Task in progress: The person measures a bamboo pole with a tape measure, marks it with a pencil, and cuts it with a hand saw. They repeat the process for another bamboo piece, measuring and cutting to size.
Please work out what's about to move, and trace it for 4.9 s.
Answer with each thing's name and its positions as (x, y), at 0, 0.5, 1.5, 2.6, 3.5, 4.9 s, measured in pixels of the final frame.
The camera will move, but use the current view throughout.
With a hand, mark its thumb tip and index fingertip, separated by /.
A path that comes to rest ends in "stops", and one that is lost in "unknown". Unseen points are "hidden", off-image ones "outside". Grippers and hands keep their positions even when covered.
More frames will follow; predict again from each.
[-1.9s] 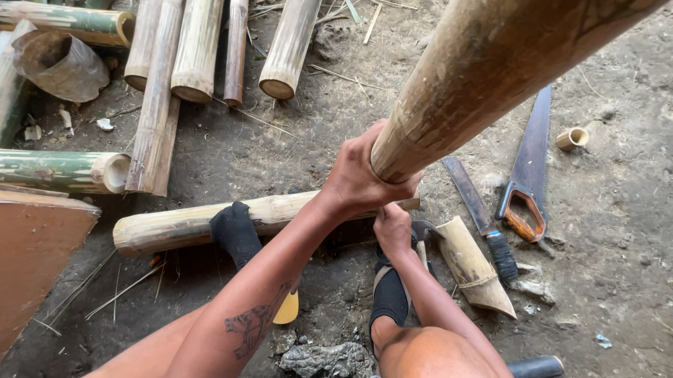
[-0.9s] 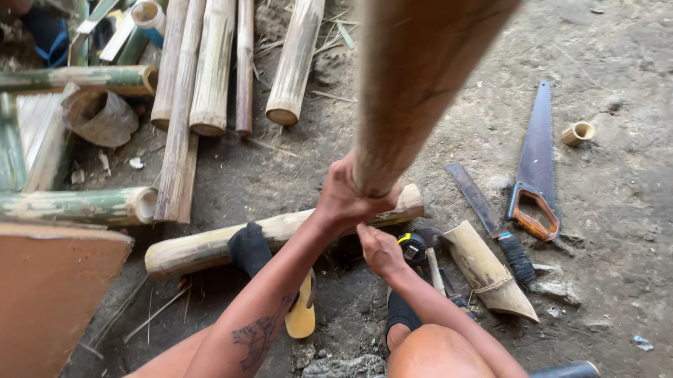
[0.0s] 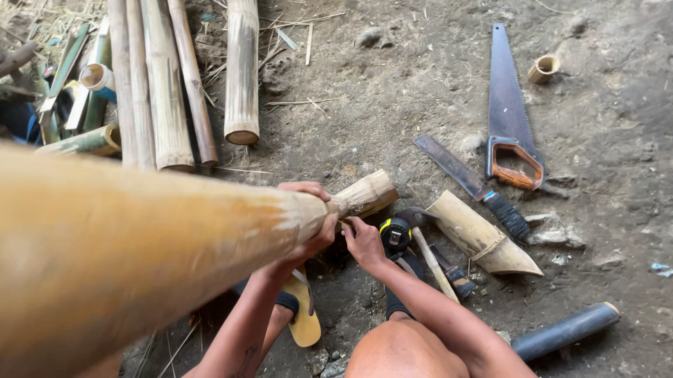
long tan bamboo pole: (200, 236) (228, 273) (208, 229) (348, 91) (373, 139) (354, 150)
machete with black wrapped handle: (470, 185) (470, 185) (470, 185) (478, 186) (479, 227) (496, 201)
short yellow pencil: (346, 222) (362, 213) (374, 198) hidden (451, 158) (451, 158)
left hand: (332, 217)/(312, 191) (330, 233)/(317, 210) (323, 214)/(302, 187) (412, 123)/(399, 101) (424, 155)/(404, 136) (402, 163)/(381, 142)
right hand: (341, 227)/(343, 221) (348, 213)/(349, 208) (368, 199)/(366, 201) (503, 228)/(511, 224) (480, 270)/(491, 264) (479, 244)/(491, 243)

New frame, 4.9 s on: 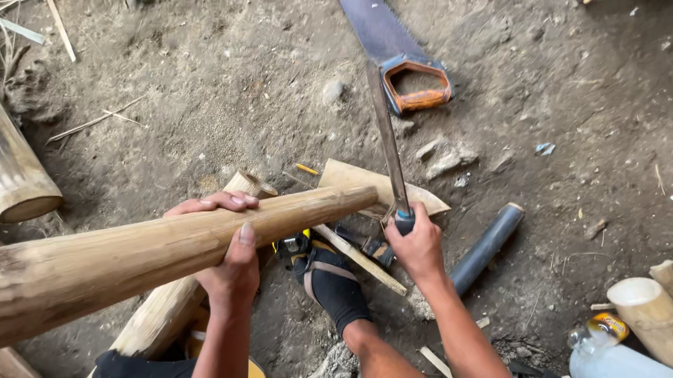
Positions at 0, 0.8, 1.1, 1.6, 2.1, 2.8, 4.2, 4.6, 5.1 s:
long tan bamboo pole: (163, 252) (197, 243) (202, 233) (205, 238) (206, 218) (215, 226) (215, 234) (215, 232) (208, 239)
machete with black wrapped handle: (392, 158) (408, 178) (409, 179) (418, 172) (415, 181) (418, 174) (446, 170) (439, 166) (418, 180)
left hand: (250, 222)/(205, 204) (288, 226)/(251, 201) (281, 222)/(245, 201) (290, 229)/(256, 203) (282, 226)/(245, 187) (285, 207)/(251, 194) (298, 218)/(260, 200) (301, 217)/(260, 198) (304, 216)/(254, 188)
right hand: (391, 215)/(402, 206) (409, 237)/(420, 225) (402, 227)/(411, 221) (412, 228)/(421, 220) (407, 240)/(418, 230) (409, 236)/(420, 231) (418, 239)/(427, 237) (414, 238)/(422, 235) (411, 238)/(422, 232)

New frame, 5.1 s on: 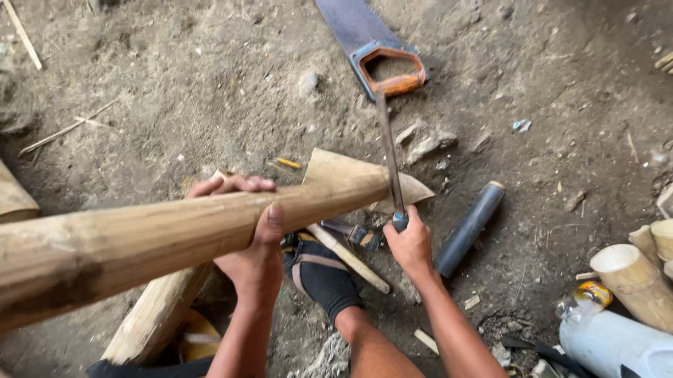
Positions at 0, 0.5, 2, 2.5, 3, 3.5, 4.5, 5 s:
long tan bamboo pole: (173, 235) (175, 235) (187, 232) (192, 204) (181, 198) (181, 208) (183, 195) (180, 200)
machete with black wrapped handle: (391, 164) (410, 141) (397, 161) (393, 156) (416, 144) (388, 153) (397, 161) (387, 161)
left hand: (275, 206)/(220, 181) (269, 202)/(224, 190) (290, 207)/(246, 184) (301, 201)/(260, 166) (295, 176)/(257, 160) (289, 190)/(253, 173) (294, 186)/(252, 156) (307, 180)/(262, 157)

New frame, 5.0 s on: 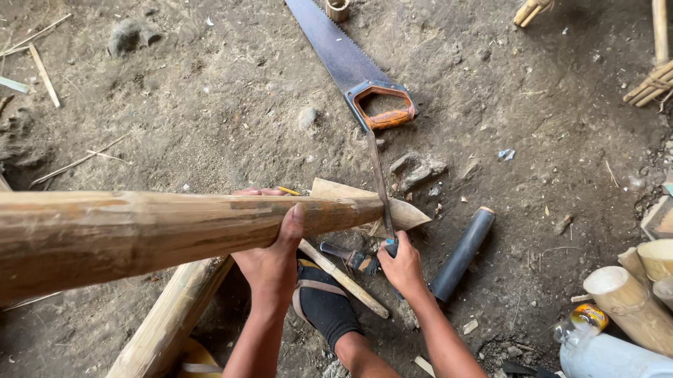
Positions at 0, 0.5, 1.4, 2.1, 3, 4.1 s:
long tan bamboo pole: (184, 229) (195, 268) (203, 244) (194, 243) (198, 243) (202, 265)
machete with black wrapped handle: (381, 189) (388, 184) (405, 163) (402, 165) (413, 167) (406, 179)
left hand: (299, 208)/(259, 188) (309, 225)/(266, 211) (303, 216)/(264, 199) (294, 214)/(256, 198) (299, 226)/(263, 202) (303, 224)/(260, 210)
right hand: (383, 248)/(394, 236) (390, 239)/(400, 237) (395, 232)/(401, 231) (398, 231)/(404, 230) (399, 238)/(406, 240) (400, 241)/(407, 239)

